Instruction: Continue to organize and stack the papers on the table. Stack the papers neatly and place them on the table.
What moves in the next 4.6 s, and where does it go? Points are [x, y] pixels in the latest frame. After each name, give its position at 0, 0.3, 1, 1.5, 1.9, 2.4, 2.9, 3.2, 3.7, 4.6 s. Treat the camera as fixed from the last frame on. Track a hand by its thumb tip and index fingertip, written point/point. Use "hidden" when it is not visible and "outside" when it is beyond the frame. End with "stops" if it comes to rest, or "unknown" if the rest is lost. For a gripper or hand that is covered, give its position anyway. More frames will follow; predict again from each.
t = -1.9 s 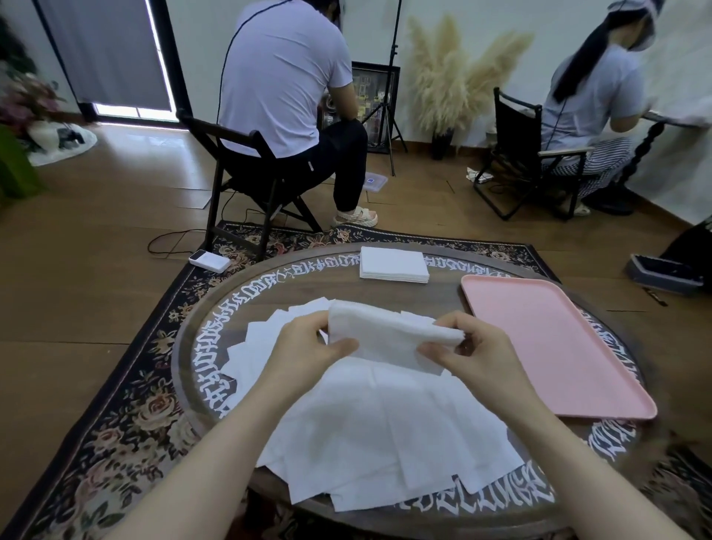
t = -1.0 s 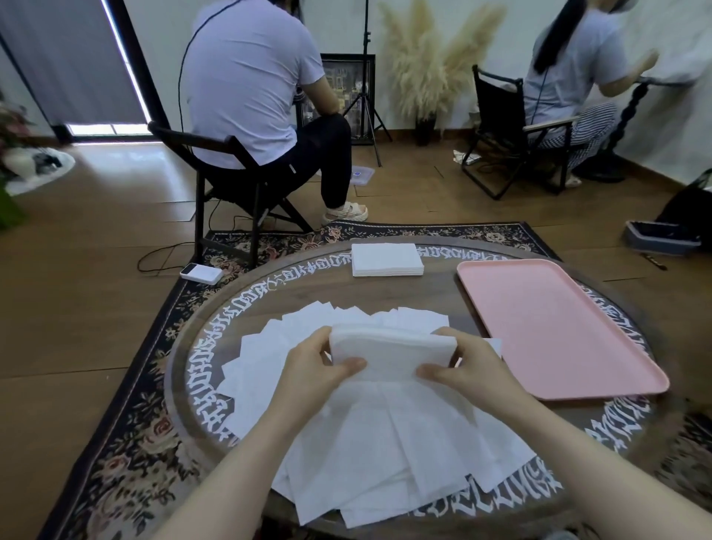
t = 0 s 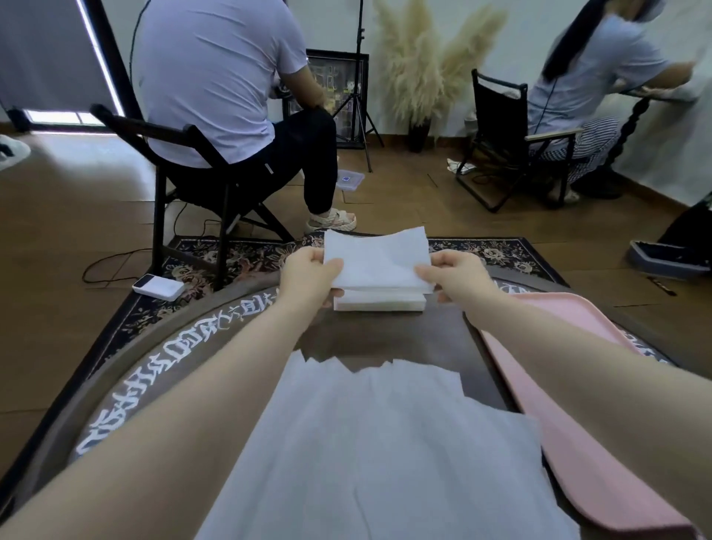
neat bundle of white tissues: [377, 261] [378, 280] stops
loose bunch of white tissues: [436, 484] [436, 484] [436, 484] [436, 484] [436, 484] [436, 484] [442, 465] [442, 470] [482, 441] [419, 398]
left hand: [336, 259]/[338, 261] [332, 279]/[336, 270] [356, 299]/[338, 273] [350, 300]/[339, 276] [322, 344]/[320, 324] outside/[309, 513] outside/[338, 528] outside/[343, 477] outside/[329, 467] [380, 465]/[377, 437]
right hand: [416, 269]/[420, 269] [410, 278]/[417, 276] [404, 302]/[420, 282] [411, 300]/[415, 282] [446, 369]/[455, 354] [507, 482]/[546, 503] [481, 482]/[485, 477] outside/[476, 505] [519, 512]/[530, 506] outside/[419, 475]

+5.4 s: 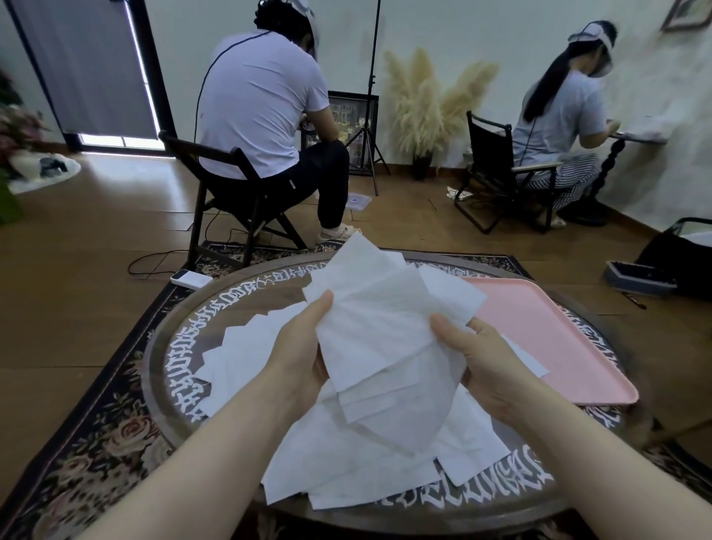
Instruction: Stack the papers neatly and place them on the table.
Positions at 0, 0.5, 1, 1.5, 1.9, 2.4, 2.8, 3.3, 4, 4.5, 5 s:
loose bunch of white tissues: [392, 340] [387, 351] [363, 356] [368, 361] [379, 354] [369, 327] [380, 335] [376, 315] [399, 345] [387, 334] [375, 321]
single white tissue: [527, 362] [527, 362] [487, 371] [497, 357] [406, 313] [447, 345] [390, 338] hidden hidden hidden hidden
left hand: [336, 293]/[354, 298] [350, 308]/[354, 305] [324, 331]/[324, 318] [333, 343]/[333, 329] [348, 340]/[353, 328] [341, 313]/[347, 304] [373, 322]/[368, 304] [354, 307]/[356, 287] [364, 326]/[365, 312] [346, 317]/[341, 306] [335, 303]/[331, 296]
right hand: [428, 315]/[420, 311] [426, 323]/[418, 317] [464, 363]/[471, 321] [510, 353]/[504, 351] [446, 319]/[427, 299] [450, 274]/[447, 266] [407, 290]/[410, 262] [420, 322]/[385, 320] [442, 293]/[407, 304] [470, 284]/[448, 290] [462, 281]/[468, 277]

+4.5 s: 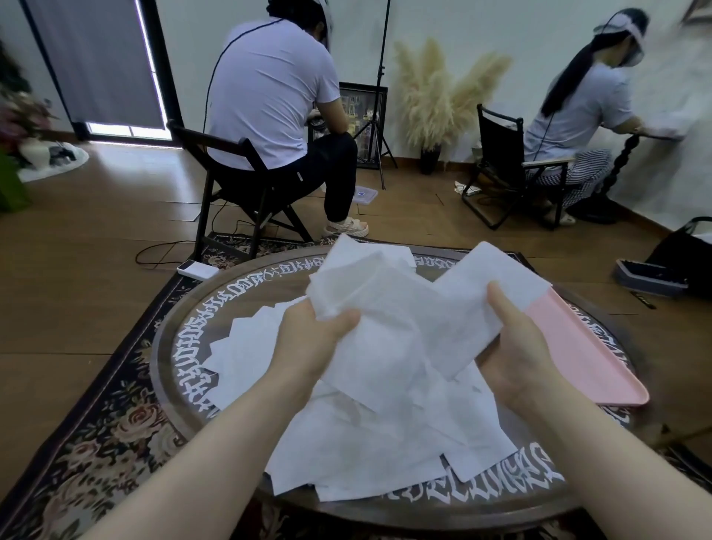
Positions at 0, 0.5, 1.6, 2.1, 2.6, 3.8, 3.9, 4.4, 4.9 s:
loose bunch of white tissues: [395, 328] [383, 316] [390, 312] [386, 315] [388, 314] [405, 331] [406, 335] [403, 330] [402, 327]
left hand: [356, 311]/[351, 300] [345, 296]/[341, 290] [356, 302]/[352, 292] [363, 301]/[359, 295] [373, 309]/[367, 294] [382, 277]/[399, 311] [396, 311]/[397, 317] [380, 325]/[390, 319] [370, 305]/[355, 277]
right hand: [483, 280]/[459, 285] [475, 277]/[481, 273] [439, 299]/[435, 309] [423, 309]/[421, 308] [419, 306]/[429, 301] [425, 309]/[425, 299] [417, 313]/[423, 291] [409, 332]/[400, 312] [423, 313]/[419, 295]

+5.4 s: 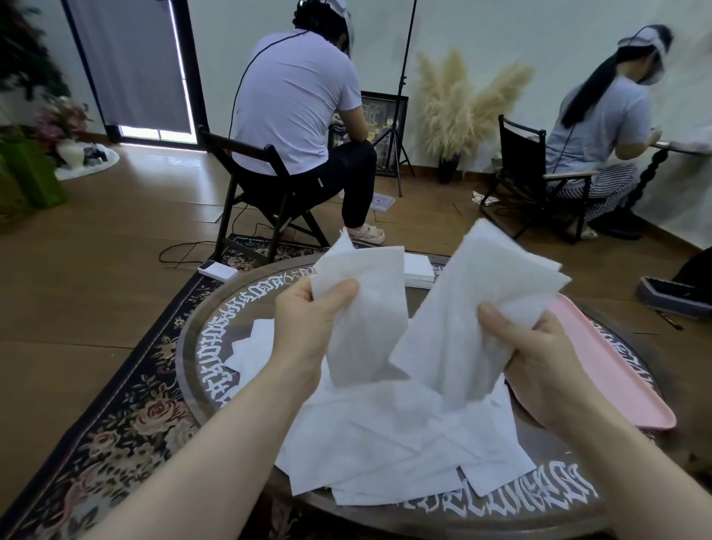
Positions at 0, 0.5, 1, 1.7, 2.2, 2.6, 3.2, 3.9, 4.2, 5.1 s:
loose bunch of white tissues: [417, 323] [421, 358] [419, 364] [414, 364] [418, 358] [421, 336] [429, 346] [427, 350] stops
left hand: [356, 281]/[352, 280] [411, 297]/[416, 304] [406, 336]/[410, 311] [389, 350]/[395, 324] [386, 350]/[395, 343] [366, 309]/[373, 310] [396, 311]/[404, 311] [397, 309]/[419, 314] [396, 307]/[419, 312] [406, 322]/[415, 306]
right hand: [483, 310]/[469, 292] [416, 337]/[417, 319] [463, 296]/[436, 307] [454, 322]/[442, 312] [470, 309]/[450, 315] [472, 309]/[451, 307] [453, 327]/[440, 313] [447, 327]/[432, 314] [446, 327]/[432, 314] [444, 321]/[456, 292]

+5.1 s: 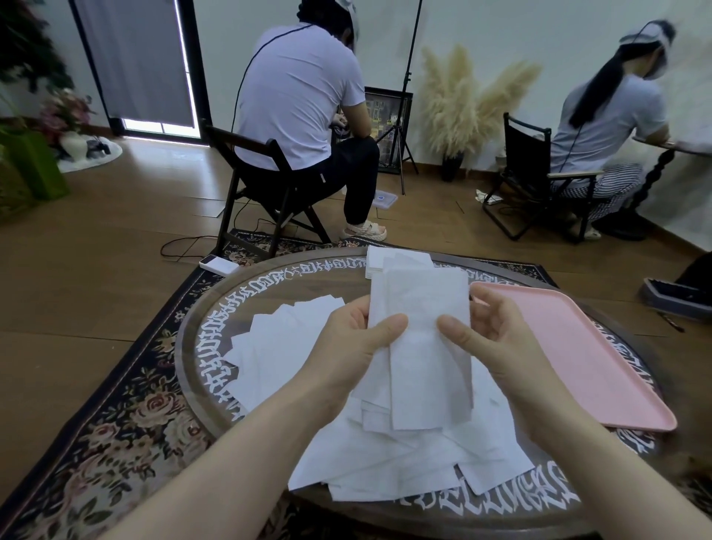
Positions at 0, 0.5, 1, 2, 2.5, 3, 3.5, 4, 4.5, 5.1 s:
loose bunch of white tissues: [421, 349] [426, 347] [427, 349] [427, 342] [425, 341] [443, 331] [438, 353] [438, 354] [436, 354] [429, 349]
left hand: [404, 319]/[415, 304] [402, 320]/[409, 261] [413, 325]/[407, 281] [388, 292]/[397, 260] [411, 307]/[419, 290] [389, 299]/[407, 296] [394, 303]/[420, 304] [396, 306]/[421, 307] [413, 327]/[421, 308] [405, 326]/[415, 306]
right hand: [443, 319]/[456, 290] [434, 334]/[423, 317] [439, 337]/[428, 312] [446, 331]/[440, 314] [444, 332]/[438, 314] [501, 293]/[482, 293] [452, 319]/[438, 314] [450, 322]/[436, 315] [446, 324]/[439, 310] [463, 311]/[465, 292]

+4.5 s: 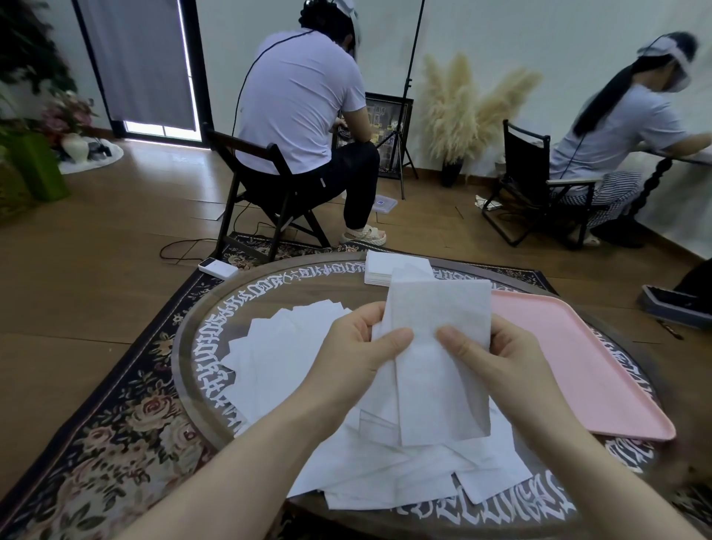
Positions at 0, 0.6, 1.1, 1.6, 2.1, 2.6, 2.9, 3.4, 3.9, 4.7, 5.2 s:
loose bunch of white tissues: [435, 361] [428, 355] [424, 356] [433, 338] [430, 351] [430, 352] [430, 352] [422, 349] [424, 352] [424, 347] [438, 331]
left hand: [412, 333]/[420, 314] [403, 332]/[413, 311] [401, 332]/[413, 313] [382, 305]/[407, 303] [389, 319]/[415, 313] [401, 324]/[428, 321] [405, 318]/[424, 320] [401, 328]/[401, 289] [401, 326]/[396, 286] [395, 334]/[414, 327] [376, 308]/[377, 270]
right hand: [445, 331]/[438, 316] [462, 317]/[464, 298] [450, 330]/[449, 304] [479, 312]/[469, 300] [446, 323]/[435, 309] [445, 327]/[434, 310] [441, 327]/[432, 315] [439, 337]/[429, 320] [440, 337]/[428, 314] [447, 332]/[450, 281] [485, 309]/[475, 294]

